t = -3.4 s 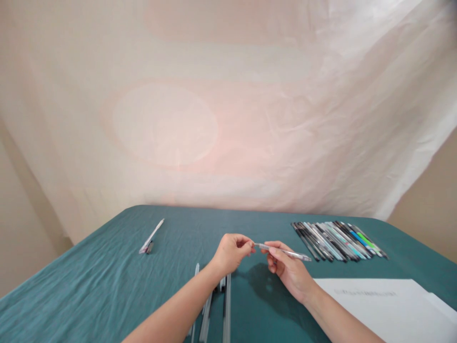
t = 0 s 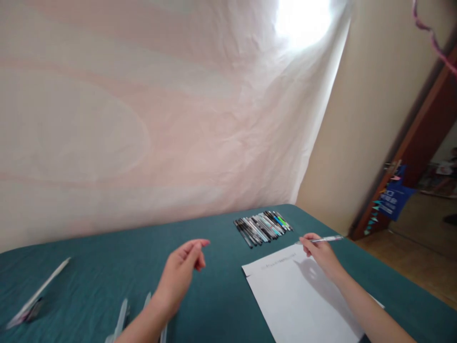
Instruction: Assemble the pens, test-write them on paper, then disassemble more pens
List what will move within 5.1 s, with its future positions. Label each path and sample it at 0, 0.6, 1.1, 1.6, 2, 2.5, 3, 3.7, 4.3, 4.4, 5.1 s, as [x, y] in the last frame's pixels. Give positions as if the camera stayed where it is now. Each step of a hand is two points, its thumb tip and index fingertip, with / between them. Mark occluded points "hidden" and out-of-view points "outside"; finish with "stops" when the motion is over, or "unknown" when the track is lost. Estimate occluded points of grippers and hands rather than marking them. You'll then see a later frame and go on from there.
left hand: [202, 246]/[206, 244] [280, 319]/[271, 298] [264, 293]/[268, 301] [264, 290]/[266, 299] [264, 299]/[267, 302] [262, 298]/[267, 300] [262, 304]/[267, 304] stops
right hand: [302, 239]/[303, 243] [302, 245]/[305, 252] stops

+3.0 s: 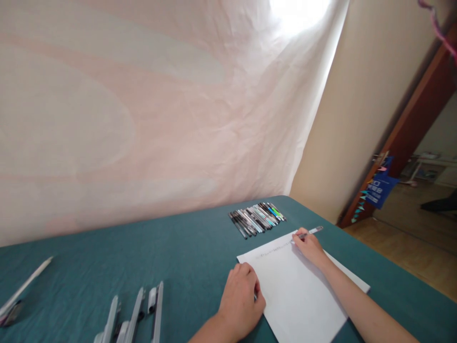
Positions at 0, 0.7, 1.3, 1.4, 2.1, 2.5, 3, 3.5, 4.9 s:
clear gel pen: [307, 234] [307, 234] [307, 235] [307, 235] [307, 233] [310, 233] [295, 250] [271, 275] [232, 226]
left hand: [255, 292]/[260, 292] [256, 291]/[260, 292] [256, 292]/[259, 292] [256, 291]/[259, 292] [256, 290]/[259, 292] [255, 287]/[259, 292] [262, 290]/[265, 271] [288, 328]/[287, 296] [265, 301]/[263, 288]
right hand: [295, 236]/[297, 241] [295, 236]/[297, 241] [296, 235]/[297, 241] [296, 236]/[297, 241] [297, 236]/[297, 240] [298, 235]/[298, 241] [285, 241]/[279, 236] [260, 260]/[258, 259] [232, 228]/[233, 226]

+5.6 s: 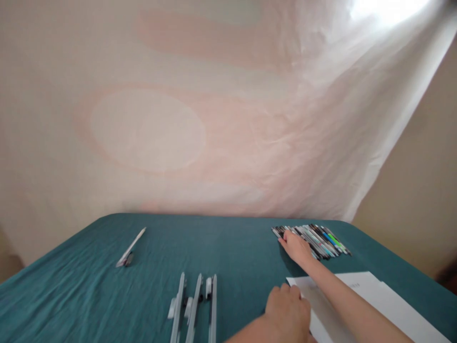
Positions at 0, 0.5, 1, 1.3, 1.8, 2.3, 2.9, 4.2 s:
translucent pen barrel: [214, 309] [214, 309] [220, 293] [241, 296] [253, 283] [246, 264] [245, 267] [261, 254]
thin ink refill: hidden [210, 325] hidden hidden hidden [241, 268] [228, 247] [240, 250]
left hand: outside/[307, 312] [222, 257]/[225, 258] [212, 272]/[217, 264] [213, 269]/[216, 264] [225, 260]/[224, 265] [233, 257]/[236, 255] [226, 237]/[225, 240] [240, 255]/[242, 256]
right hand: [281, 238]/[287, 240] [245, 278]/[243, 276] [213, 332]/[218, 326] [240, 293]/[234, 292] [258, 284]/[249, 275] [242, 261]/[239, 263] [240, 260]/[235, 271] [261, 242]/[256, 245]

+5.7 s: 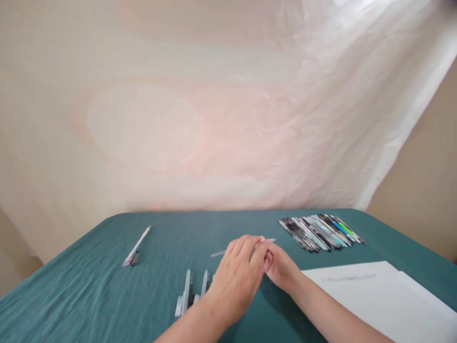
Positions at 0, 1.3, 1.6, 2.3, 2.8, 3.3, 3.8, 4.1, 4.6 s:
translucent pen barrel: [263, 242] [290, 228] [290, 229] [289, 228] [287, 229] [287, 229] [287, 230] [277, 235] [272, 244]
left hand: [263, 272]/[270, 251] [329, 305]/[327, 309] [323, 282]/[322, 288] [330, 306]/[320, 295] [310, 281]/[313, 286] [302, 275]/[308, 279] [279, 263]/[279, 269] [220, 276]/[223, 272] [216, 298]/[222, 294]
right hand: [264, 238]/[263, 240] [293, 224]/[292, 226] [293, 224]/[293, 226] [292, 224]/[291, 226] [291, 224]/[291, 225] [291, 224]/[291, 226] [291, 225]/[291, 226] [279, 229]/[279, 234] [272, 236]/[271, 240]

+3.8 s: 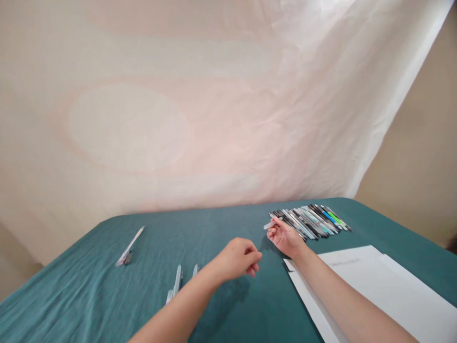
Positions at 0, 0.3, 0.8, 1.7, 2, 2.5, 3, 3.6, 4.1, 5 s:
translucent pen barrel: [272, 223] [261, 229] [257, 238] [253, 238] [250, 237] stops
small black pen end cap: [204, 283] [204, 283] [209, 287] [230, 255] [236, 245] [234, 245] stops
left hand: [259, 255]/[260, 261] [203, 271]/[207, 267] [201, 291]/[206, 287] [237, 256]/[242, 254] [233, 249]/[237, 244] [232, 248]/[236, 244] [227, 245]/[231, 241] [227, 248]/[232, 246] [228, 248]/[232, 252] [228, 250]/[233, 245]
right hand: [275, 218]/[276, 219] [264, 223]/[264, 228] [257, 230]/[257, 234] [255, 231]/[253, 234] [254, 232]/[252, 235] [252, 234]/[249, 235] [250, 240]/[246, 236] [248, 242]/[245, 239] unknown

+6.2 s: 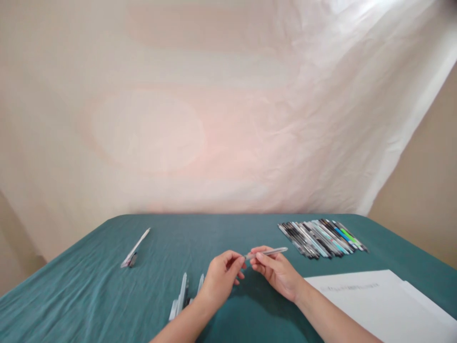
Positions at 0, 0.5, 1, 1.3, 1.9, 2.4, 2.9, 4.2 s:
left hand: [244, 258]/[246, 265] [245, 256]/[248, 268] [244, 254]/[245, 270] [250, 265]/[244, 258] [248, 264]/[247, 261] [248, 267]/[245, 262] [247, 268]/[246, 264] [257, 273]/[257, 274]
right hand: [260, 256]/[256, 253] [259, 254]/[255, 253] [259, 254]/[255, 253] [259, 254]/[256, 253] [259, 255]/[255, 253] [258, 256]/[255, 255] [258, 257]/[254, 256] [263, 252]/[256, 243]

